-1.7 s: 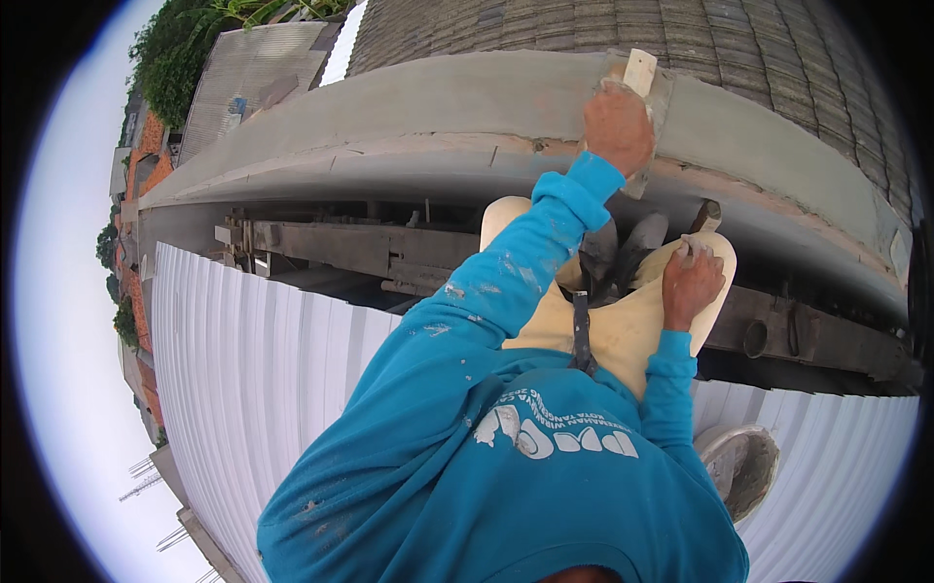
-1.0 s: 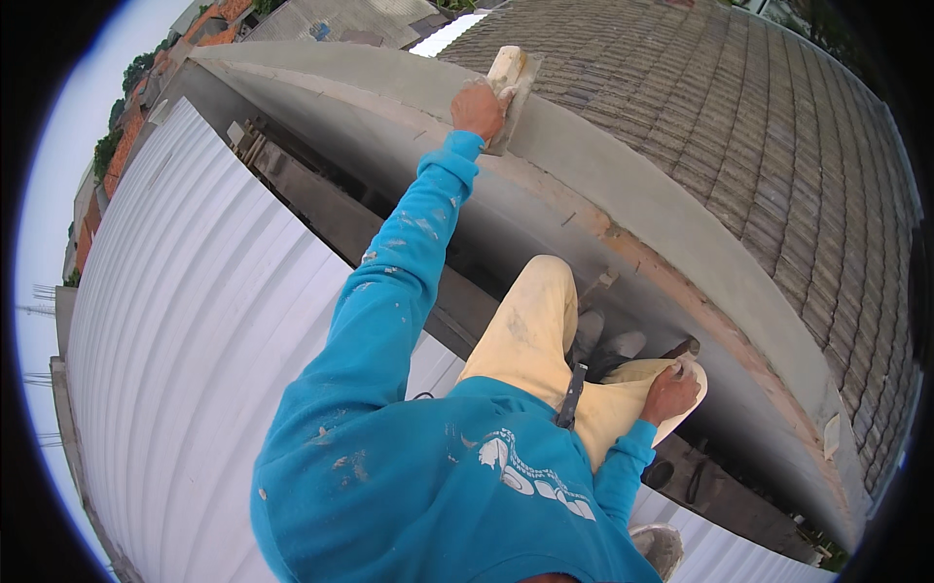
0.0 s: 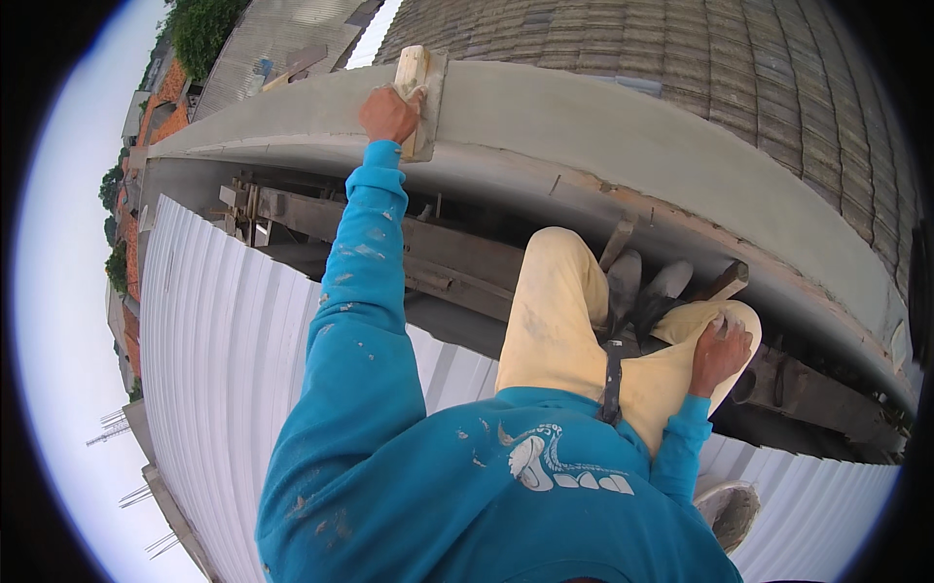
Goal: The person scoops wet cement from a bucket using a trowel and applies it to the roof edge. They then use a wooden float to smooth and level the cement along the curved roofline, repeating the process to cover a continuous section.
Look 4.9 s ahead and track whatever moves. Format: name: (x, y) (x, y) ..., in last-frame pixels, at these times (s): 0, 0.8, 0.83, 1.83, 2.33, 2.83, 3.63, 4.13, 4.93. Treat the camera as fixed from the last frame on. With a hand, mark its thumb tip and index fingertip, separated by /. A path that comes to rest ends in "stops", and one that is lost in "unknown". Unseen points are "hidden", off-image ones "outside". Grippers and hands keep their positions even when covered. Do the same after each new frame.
wooden plastering float: (414, 105) (846, 334) (853, 342) (772, 403) (749, 482) (734, 511) (754, 482) (753, 503) (754, 507)
metal trowel with wooden handle: (700, 524) (700, 524) (700, 524) (697, 520) (704, 543) (682, 547) (697, 554) (722, 561) (703, 578)
left hand: (422, 91)/(391, 100) (852, 328)/(843, 299) (862, 347)/(856, 316) (779, 384)/(779, 393) (765, 475)/(755, 478) (747, 512)/(737, 509) (767, 475)/(764, 479) (747, 508)/(753, 508) (764, 503)/(761, 512)
right hand: (720, 318)/(726, 312) (758, 366)/(758, 354) (759, 375)/(760, 362) (685, 546)/(691, 552) (691, 575)/(696, 576) (658, 568)/(658, 576) outside/(657, 582) outside outside

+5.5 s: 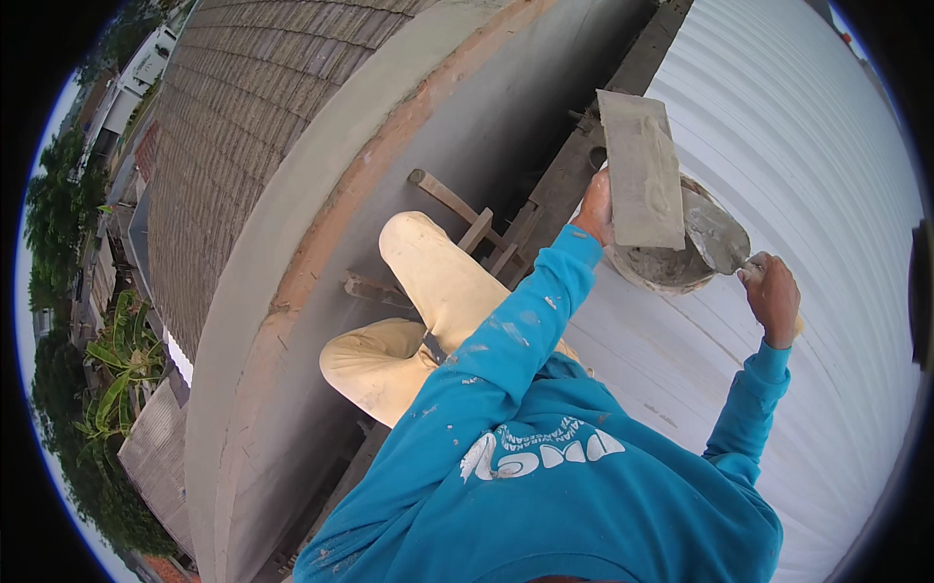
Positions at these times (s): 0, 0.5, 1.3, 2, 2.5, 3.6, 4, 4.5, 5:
wooden plastering float: (641, 169) (325, 212) (198, 483) (210, 369) (205, 459) (302, 204) (210, 326) (209, 421) (281, 237)
metal trowel with wooden handle: (715, 236) (680, 232) hidden hidden hidden hidden hidden hidden (648, 256)
left hand: (625, 161)/(649, 161) (303, 237)/(323, 205) (192, 495)/(193, 485) (209, 366)/(203, 381) (197, 454)/(210, 469) (308, 198)/(292, 207) (209, 317)/(201, 338) (201, 412)/(208, 436) (282, 226)/(270, 247)
right hand: (746, 275)/(757, 262) (683, 208)/(688, 191) (464, 203)/(463, 194) (477, 195)/(479, 186) (470, 199)/(474, 191) (448, 206)/(461, 195) (455, 201)/(469, 192) (453, 202)/(471, 192) (435, 211)/(454, 203)

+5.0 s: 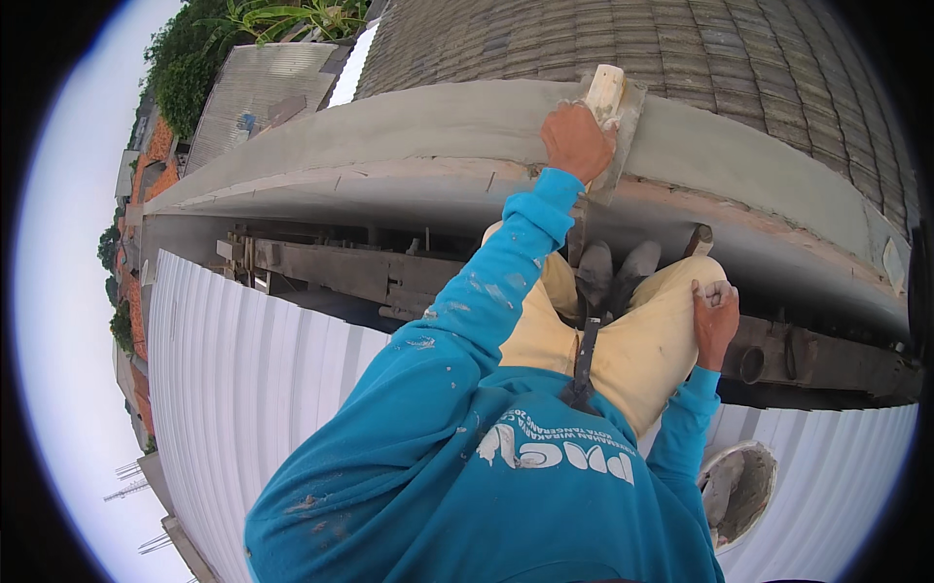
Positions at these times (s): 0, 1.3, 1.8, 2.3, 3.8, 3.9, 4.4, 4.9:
wooden plastering float: (603, 131) (752, 392) (753, 402) (759, 427) (572, 138) (531, 121) (641, 132) (722, 164)
metal trowel with wooden handle: (718, 496) (745, 519) (721, 505) (728, 524) (721, 502) stops
left hand: (615, 128)/(584, 122) (760, 375)/(759, 387) (757, 389)/(759, 398) (766, 413)/(764, 425) (532, 137)/(558, 133) (505, 117)/(530, 117) (663, 131)/(619, 103) (742, 166)/(692, 113)
right hand: (697, 284)/(709, 298) (741, 551)/(746, 547) (703, 534)/(715, 537) (692, 558)/(697, 564) (735, 514)/(761, 508) (741, 494)/(762, 489) (741, 466)/(758, 468) (745, 296)/(773, 273)

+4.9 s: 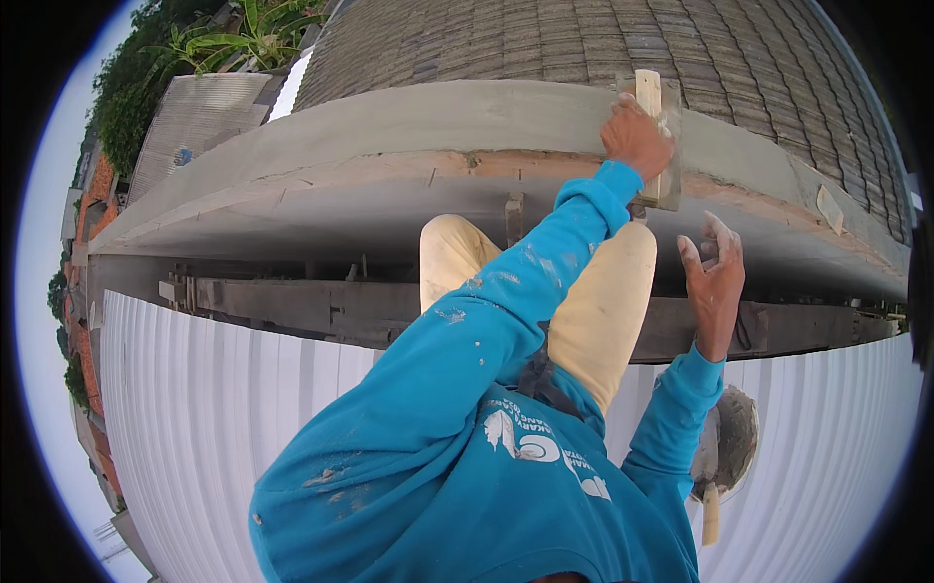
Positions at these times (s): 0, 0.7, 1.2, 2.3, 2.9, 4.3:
wooden plastering float: (649, 137) (678, 141) (629, 129) (507, 116) (529, 87) (690, 141)
left hand: (669, 136)/(619, 97) (494, 139)/(467, 120) (310, 341)/(295, 345) (316, 356)/(292, 364) stops
right hand: (688, 242)/(710, 219) (674, 158)/(699, 160) (627, 135)/(652, 143) (507, 125)/(533, 122) (534, 81)/(533, 95) (681, 134)/(708, 152)

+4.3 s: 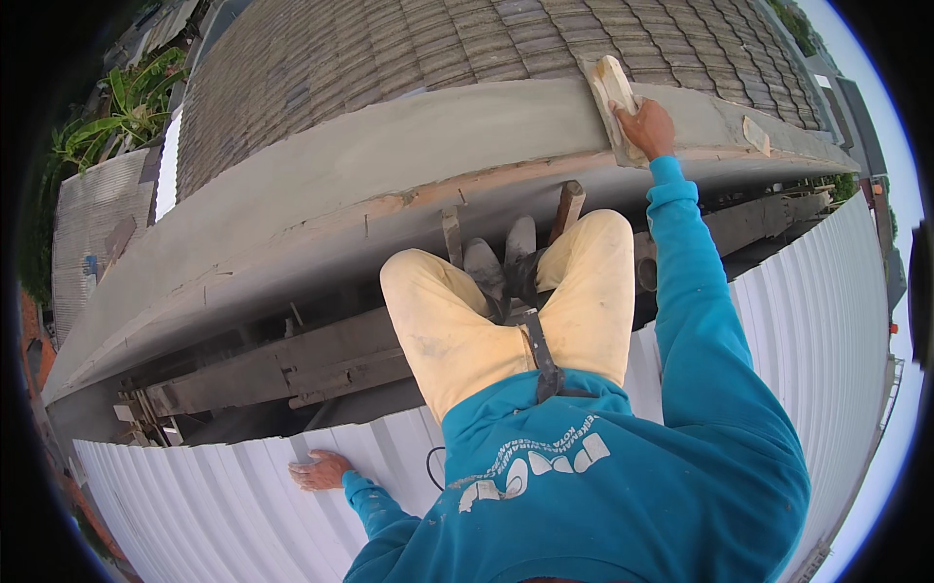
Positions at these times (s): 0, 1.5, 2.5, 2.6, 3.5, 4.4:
wooden plastering float: (617, 109) (700, 119) (712, 127) (707, 125) (358, 163) (579, 117)
right hand: (609, 105)/(636, 116) (694, 110)/(701, 119) (708, 120)/(720, 130) (706, 119)/(719, 130) (372, 162)/(394, 144) (580, 119)/(600, 118)

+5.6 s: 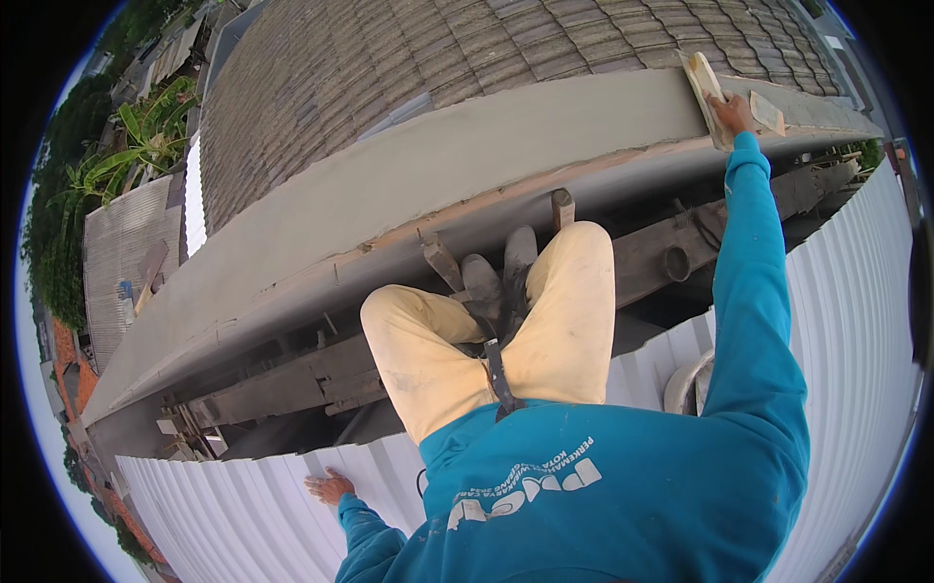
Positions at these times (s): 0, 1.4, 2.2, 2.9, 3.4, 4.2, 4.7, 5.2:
wooden plastering float: (708, 99) (184, 363) (394, 184) (214, 210) (166, 295) (190, 263) (177, 284) (213, 261)
left hand: (329, 469)/(305, 475) (335, 462)/(311, 474) (328, 359)/(322, 353) unknown
right hand: (701, 90)/(721, 100) (171, 363)/(189, 356) (425, 174)/(395, 175) (222, 218)/(199, 197) (161, 282)/(152, 294) (181, 244)/(169, 262) (172, 278)/(168, 288) (200, 238)/(186, 257)

